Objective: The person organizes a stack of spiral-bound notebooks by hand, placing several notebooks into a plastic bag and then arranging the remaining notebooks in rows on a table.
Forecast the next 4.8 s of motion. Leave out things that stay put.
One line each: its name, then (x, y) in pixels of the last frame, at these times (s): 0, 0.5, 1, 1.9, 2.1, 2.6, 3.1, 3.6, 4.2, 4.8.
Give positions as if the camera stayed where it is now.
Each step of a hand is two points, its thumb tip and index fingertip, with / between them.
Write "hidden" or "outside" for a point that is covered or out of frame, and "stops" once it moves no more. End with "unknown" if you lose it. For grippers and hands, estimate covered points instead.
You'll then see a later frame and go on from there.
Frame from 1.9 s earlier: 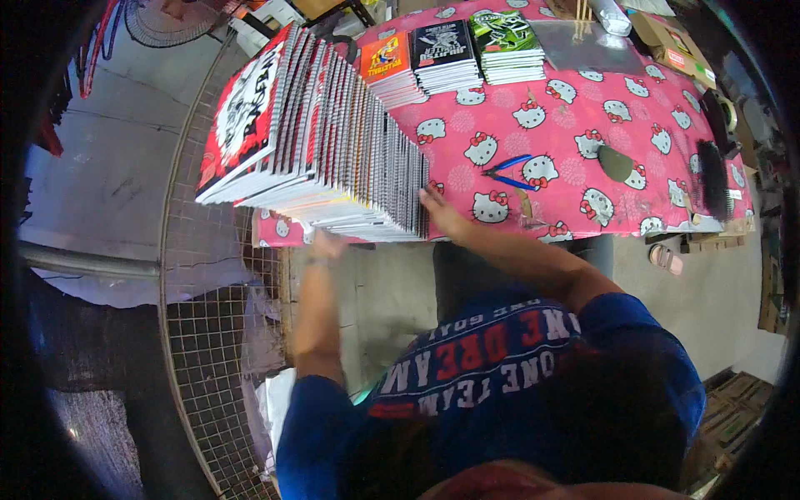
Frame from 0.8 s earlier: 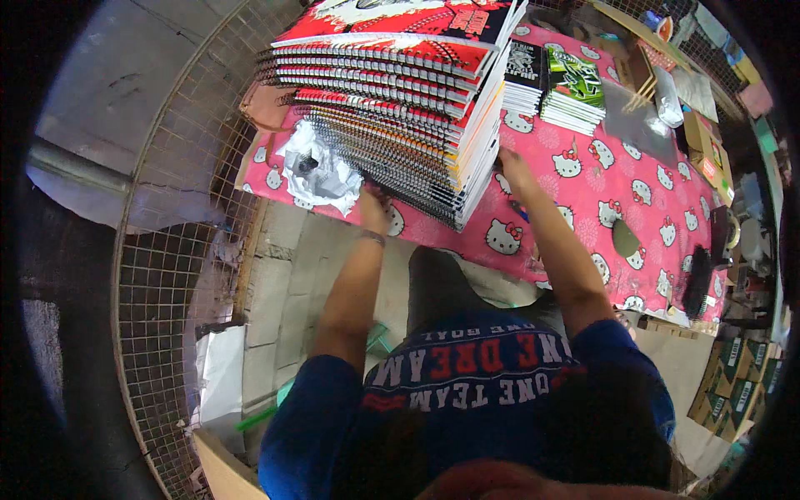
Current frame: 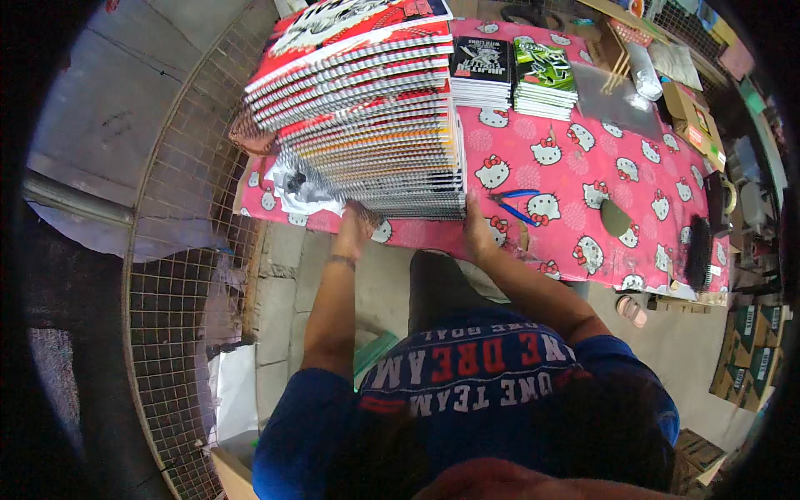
tall stack of spiral notebooks: (369, 112) (390, 108) (407, 103) (389, 93) stops
blue-handled wire cutters: (510, 203) (510, 203) (510, 203) (522, 209) (569, 164) (456, 81) (438, 90) (450, 97) (433, 103) (438, 103)
left hand: (353, 199)/(373, 198) (423, 228)/(428, 240) (399, 133)/(360, 133) (406, 115)/(368, 129) (409, 103)/(370, 128) (383, 113)/(372, 118) (370, 116)/(366, 112) (342, 110)/(360, 126) (374, 120)/(367, 130) (357, 129)/(357, 137)
right hand: (470, 196)/(441, 199) (496, 206)/(503, 184) outside (514, 216)/(524, 191) (553, 163)/(552, 166) (480, 81)/(456, 43) (469, 91)/(445, 47) (478, 87)/(453, 56) (465, 108)/(451, 74) (478, 120)/(460, 83)

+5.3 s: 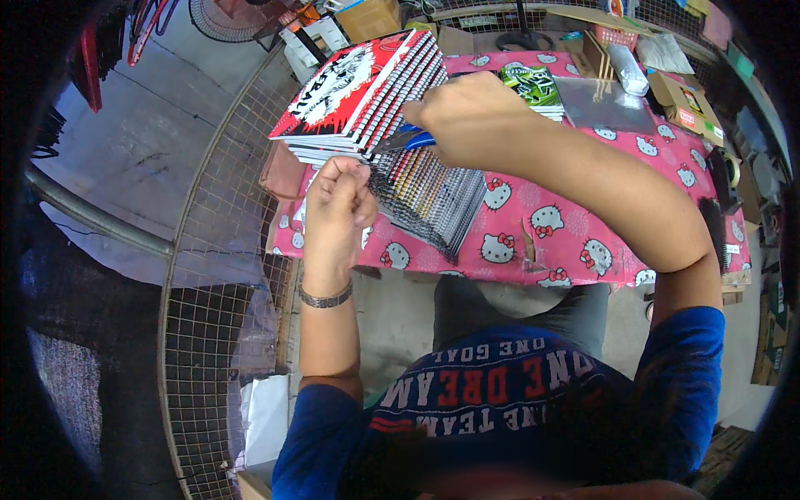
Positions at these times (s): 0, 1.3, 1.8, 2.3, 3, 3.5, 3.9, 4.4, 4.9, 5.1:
blue-handled wire cutters: (408, 137) (405, 154) (409, 158) (422, 155) (412, 164) (421, 160) (421, 164) (429, 171) (427, 176) (419, 183)
bunch of black spiral coil clippings: hidden (352, 179) (351, 186) (357, 188) (361, 188) (361, 191) (361, 196) (367, 198) (367, 201) (375, 203)
left hand: (359, 169)/(361, 174) (370, 177)/(368, 182) (370, 181)/(367, 189) (378, 183)/(370, 189) (383, 187)/(375, 189) (380, 186)/(375, 192) (375, 188)/(370, 192) (377, 192)/(375, 197) (379, 196)/(376, 201) (394, 200)/(390, 206)
right hand: (451, 154)/(437, 125) (435, 152)/(431, 136) (440, 159)/(434, 142) (439, 164)/(433, 130) (439, 169)/(433, 146) (441, 169)/(429, 137) (448, 166)/(443, 152) (454, 175)/(437, 147) (454, 178)/(444, 159) (443, 179)/(430, 161)

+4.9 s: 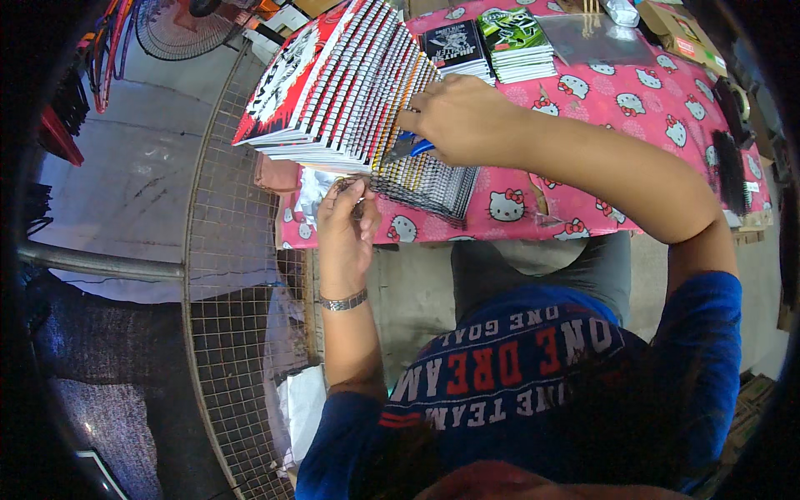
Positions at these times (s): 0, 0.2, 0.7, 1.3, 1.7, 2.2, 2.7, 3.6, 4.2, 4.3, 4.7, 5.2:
blue-handled wire cutters: (408, 146) (400, 155) (406, 160) (417, 161) (419, 164) (422, 167) (430, 168) (431, 177) (445, 176) (443, 179) (447, 176) (444, 182)
bunch of black spiral coil clippings: (349, 186) (358, 186) (364, 189) (364, 196) (369, 195) (371, 198) (375, 199) (390, 203) (397, 202) (398, 203) (394, 206) (401, 207)
left hand: (360, 178)/(359, 183) (378, 179)/(375, 186) (386, 183)/(381, 188) (381, 188)/(378, 194) (388, 192)/(386, 194) (388, 194)/(383, 195) (392, 196)/(383, 197) (409, 200)/(399, 195) (415, 200)/(402, 194) (416, 200)/(403, 195) (414, 205)/(400, 200) (421, 204)/(409, 200)
right hand: (438, 142)/(423, 123) (425, 145)/(408, 129) (435, 153)/(413, 135) (453, 157)/(440, 146) (455, 163)/(441, 148) (449, 159)/(440, 150) (452, 160)/(448, 153) (456, 168)/(448, 161) (461, 169)/(450, 158) (458, 169)/(447, 159) (470, 175)/(459, 161) (467, 179)/(460, 171)

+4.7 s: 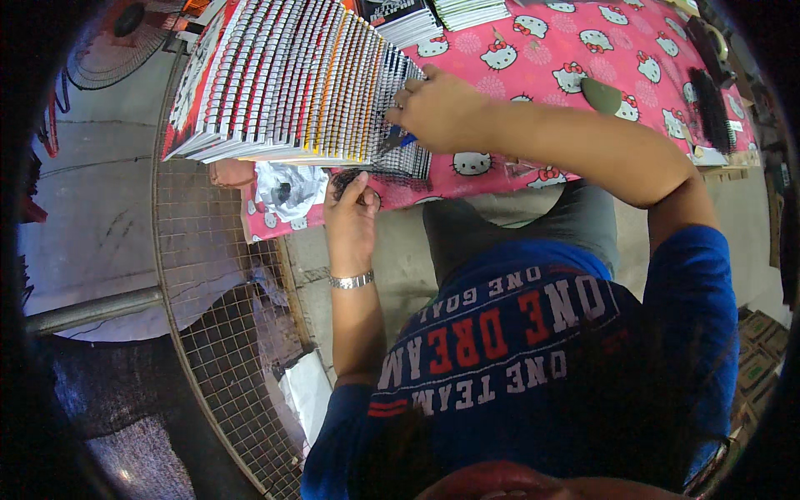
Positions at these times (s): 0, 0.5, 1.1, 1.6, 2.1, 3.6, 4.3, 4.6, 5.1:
blue-handled wire cutters: (399, 139) (397, 147) (407, 146) (405, 153) (431, 132) (416, 153) (421, 154) (424, 155) (431, 155)
bunch of black spiral coil clippings: (346, 182) (355, 181) (360, 180) (369, 181) (289, 187) hidden hidden hidden hidden
left hand: (367, 177)/(352, 174) (375, 174)/(362, 172) (382, 175)/(366, 171) (389, 176)/(376, 173) (285, 168)/(294, 162) (394, 181)/(389, 177) stops
right hand: (424, 134)/(410, 121) (422, 138)/(413, 131) (421, 134)/(409, 126) (419, 139)/(411, 130) (453, 138)/(444, 117) (436, 146)/(420, 132) (436, 146)/(426, 136) (446, 156)/(439, 148) (448, 152)/(441, 145)

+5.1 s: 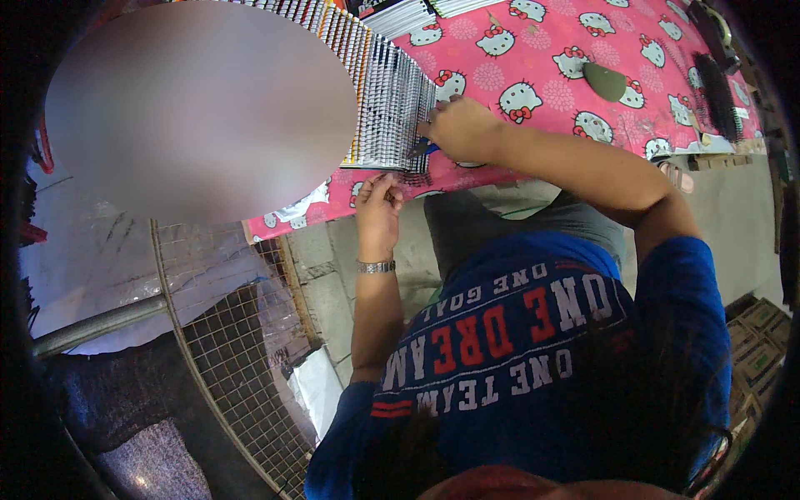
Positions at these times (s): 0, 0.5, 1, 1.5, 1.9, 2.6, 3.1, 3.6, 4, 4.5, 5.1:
blue-handled wire cutters: (428, 147) (429, 149) (428, 154) (425, 158) (433, 155) (426, 164) (427, 164) (432, 162) (430, 165) (433, 163) (442, 161)
left hand: (392, 175)/(389, 175) (398, 174)/(394, 174) (403, 175)/(396, 172) (408, 175)/(399, 174) (404, 178)/(397, 177) (414, 181)/(404, 176) (415, 179)/(404, 176) (418, 179)/(410, 176) (421, 181)/(413, 176) (427, 180)/(416, 178) (429, 179)/(420, 178)
right hand: (445, 144)/(437, 136) (440, 139)/(433, 131) (436, 142)/(429, 132) (438, 147)/(428, 138) (447, 150)/(440, 138) (441, 159)/(442, 155) (445, 161)/(444, 158) (449, 158)/(449, 156) (446, 165)/(445, 158) (449, 162)/(451, 158) (459, 161)/(462, 159)

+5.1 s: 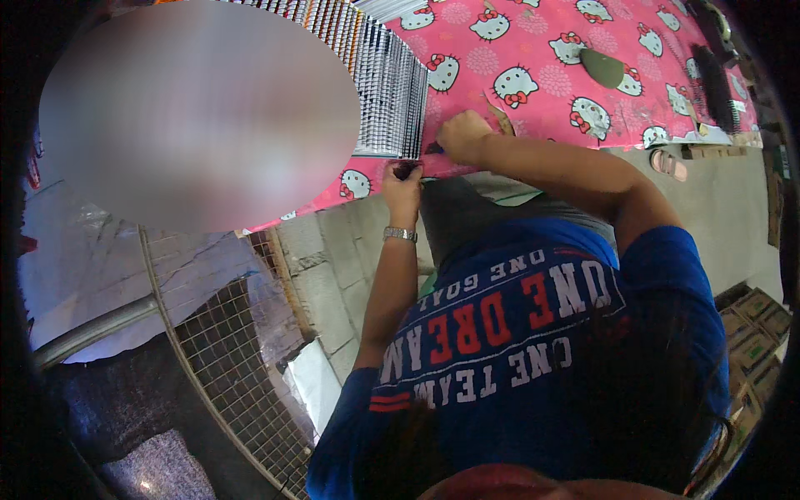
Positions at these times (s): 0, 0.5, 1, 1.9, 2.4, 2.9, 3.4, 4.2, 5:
blue-handled wire cutters: (434, 147) (431, 152) (461, 107) (233, 117) (233, 118) (255, 107) (279, 131) (283, 120) (294, 109)
bunch of black spiral coil clippings: (404, 170) (404, 169) (236, 204) stops
left hand: (420, 166)/(411, 166) (413, 168)/(407, 167) (187, 185)/(179, 189) (209, 50)/(200, 19) (207, 49)/(203, 17) (214, 67)/(203, 19) (209, 76)/(205, 11) (214, 78)/(199, 10) (212, 78)/(197, 11)
right hand: (452, 147)/(454, 146) (446, 156)/(448, 147) (466, 124)/(469, 96) (263, 151)/(217, 94) (256, 146)/(230, 89) (283, 135)/(259, 82) (269, 129)/(281, 123) (290, 141)/(282, 106) (302, 138)/(295, 112)

